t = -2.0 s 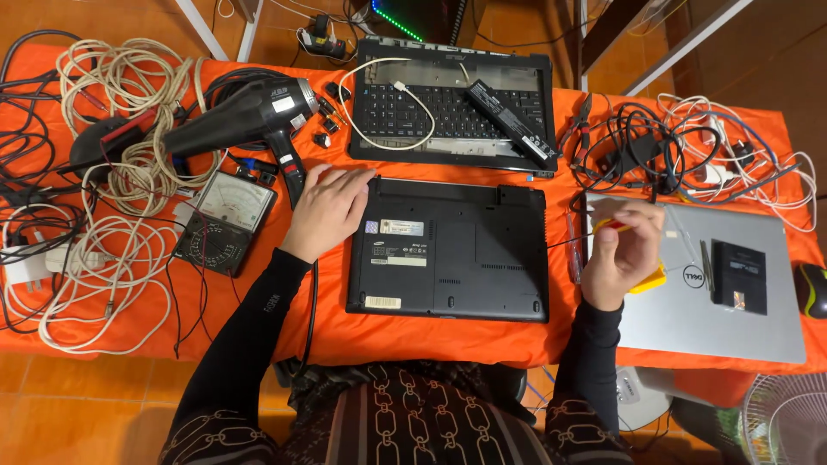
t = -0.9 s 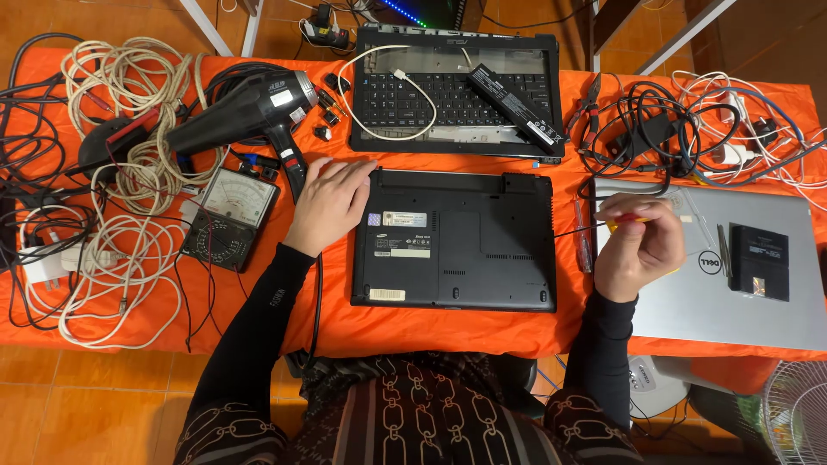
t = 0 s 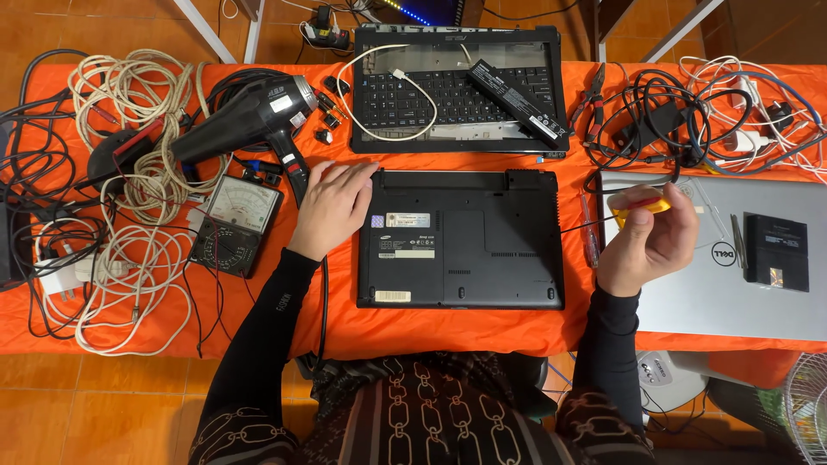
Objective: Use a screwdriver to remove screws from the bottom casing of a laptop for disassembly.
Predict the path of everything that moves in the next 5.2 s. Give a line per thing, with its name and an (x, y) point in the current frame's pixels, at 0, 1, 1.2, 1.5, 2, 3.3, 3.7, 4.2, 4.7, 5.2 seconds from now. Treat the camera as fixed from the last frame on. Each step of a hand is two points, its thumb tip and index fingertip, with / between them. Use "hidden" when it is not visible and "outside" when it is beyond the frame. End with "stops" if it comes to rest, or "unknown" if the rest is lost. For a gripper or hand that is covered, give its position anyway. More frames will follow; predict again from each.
yellow and red screwdriver: (623, 214) (620, 208) (636, 209) (644, 208) (661, 212) (620, 211) (607, 225) (609, 226) (614, 236) (611, 242)
left hand: (365, 184)/(372, 167) (366, 184)/(373, 166) (365, 182)/(372, 164) (363, 184)/(370, 165) (367, 190)/(377, 176) (364, 188)/(375, 173) (356, 193)/(364, 173) (352, 199)/(357, 180) stops
right hand: (639, 210)/(662, 190) (641, 200)/(664, 186) (656, 199)/(682, 186) (671, 202)/(700, 187) (691, 214)/(742, 204) (633, 222)/(649, 213) (620, 235)/(636, 220) (624, 219)/(637, 206) (636, 226)/(640, 217) (651, 229)/(639, 224)

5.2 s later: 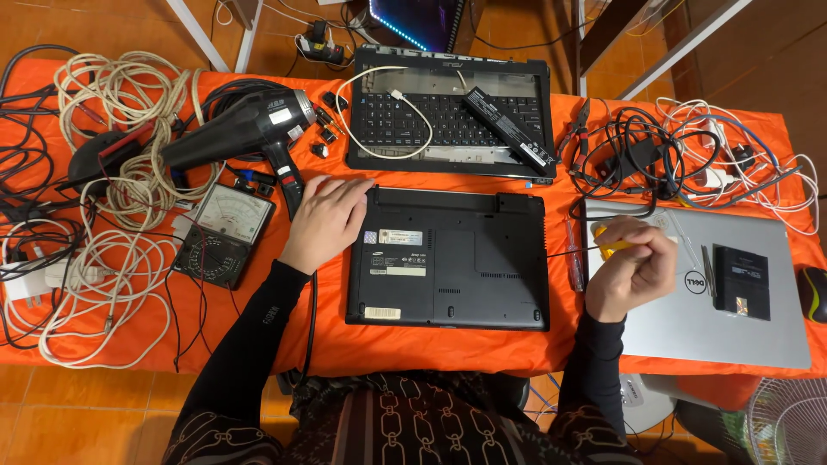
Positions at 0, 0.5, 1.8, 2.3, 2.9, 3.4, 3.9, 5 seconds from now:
yellow and red screwdriver: (605, 247) (601, 243) (603, 218) (610, 213) (606, 210) (619, 212) (619, 228) (607, 248)
right hand: (641, 235)/(630, 231) (610, 234)/(625, 226) (600, 219)/(633, 200) (620, 220)/(648, 190) (613, 217)/(635, 201) (624, 226)/(643, 212) (629, 233)/(650, 219) (606, 234)/(634, 228)

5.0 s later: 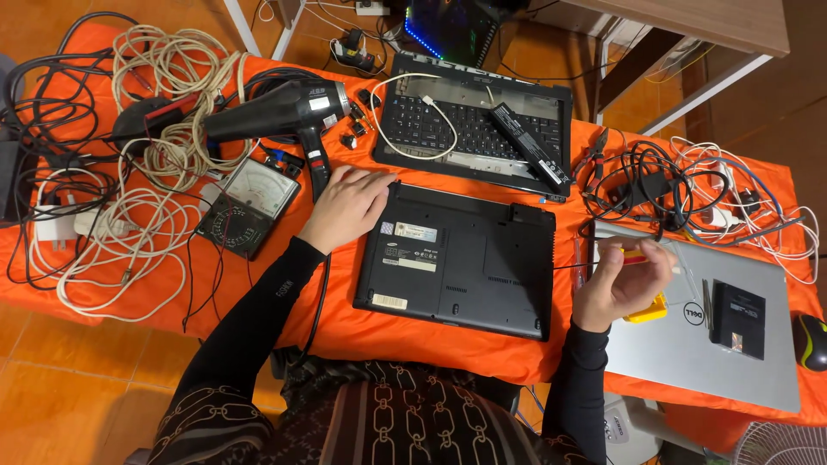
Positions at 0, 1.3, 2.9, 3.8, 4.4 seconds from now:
right hand: (618, 248)/(644, 243) (633, 252)/(667, 237) (639, 259)/(670, 241) stops

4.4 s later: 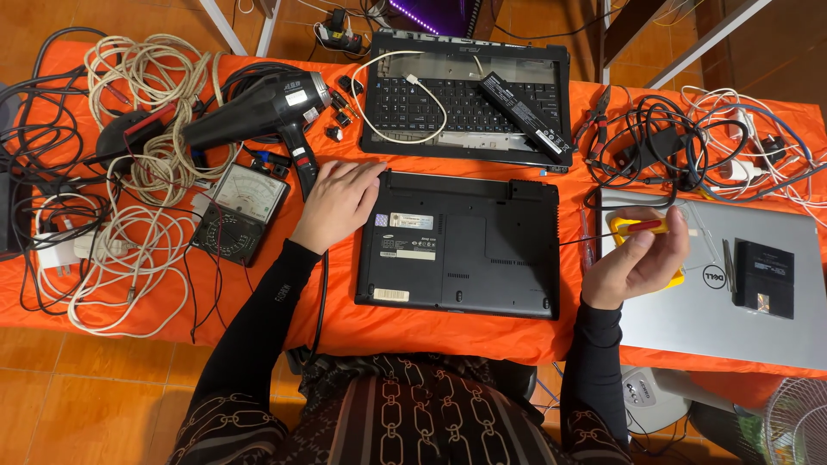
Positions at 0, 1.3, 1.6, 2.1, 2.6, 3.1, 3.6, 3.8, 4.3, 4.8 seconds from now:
right hand: (645, 233)/(674, 211) (628, 222)/(658, 213) (632, 224)/(673, 211) (630, 224)/(664, 211) (645, 234)/(674, 214) (633, 227)/(666, 213) (631, 227)/(661, 215) (637, 228)/(664, 215) (623, 224)/(652, 214) (643, 231)/(671, 210)

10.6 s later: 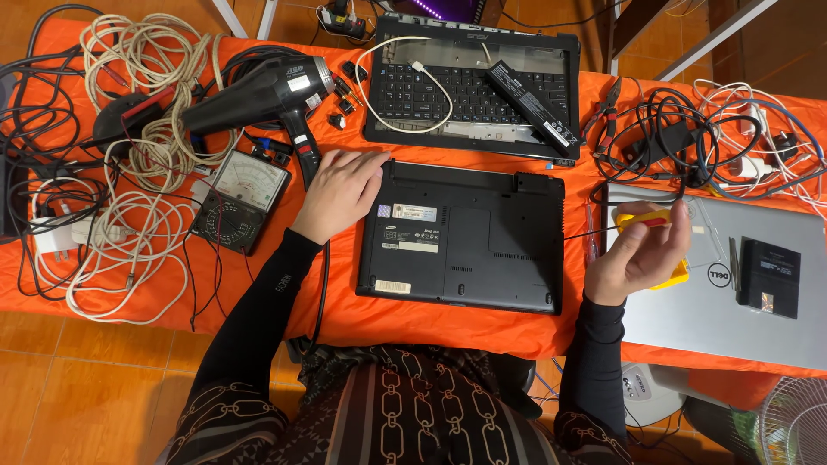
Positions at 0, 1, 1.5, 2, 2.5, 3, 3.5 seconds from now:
right hand: (637, 222)/(679, 207) (624, 218)/(663, 202) (633, 222)/(674, 202) (627, 217)/(668, 204) (622, 220)/(664, 206) (634, 225)/(673, 202) (634, 222)/(679, 200)

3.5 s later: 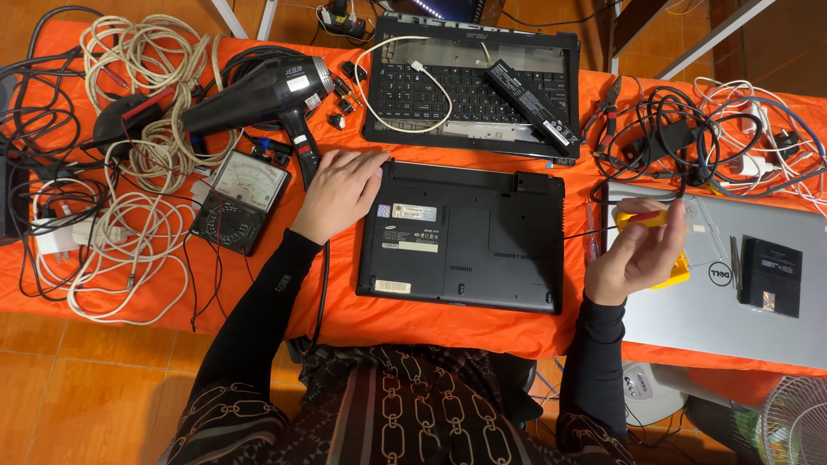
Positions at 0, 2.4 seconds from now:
right hand: (634, 222)/(679, 200) (627, 218)/(660, 205)

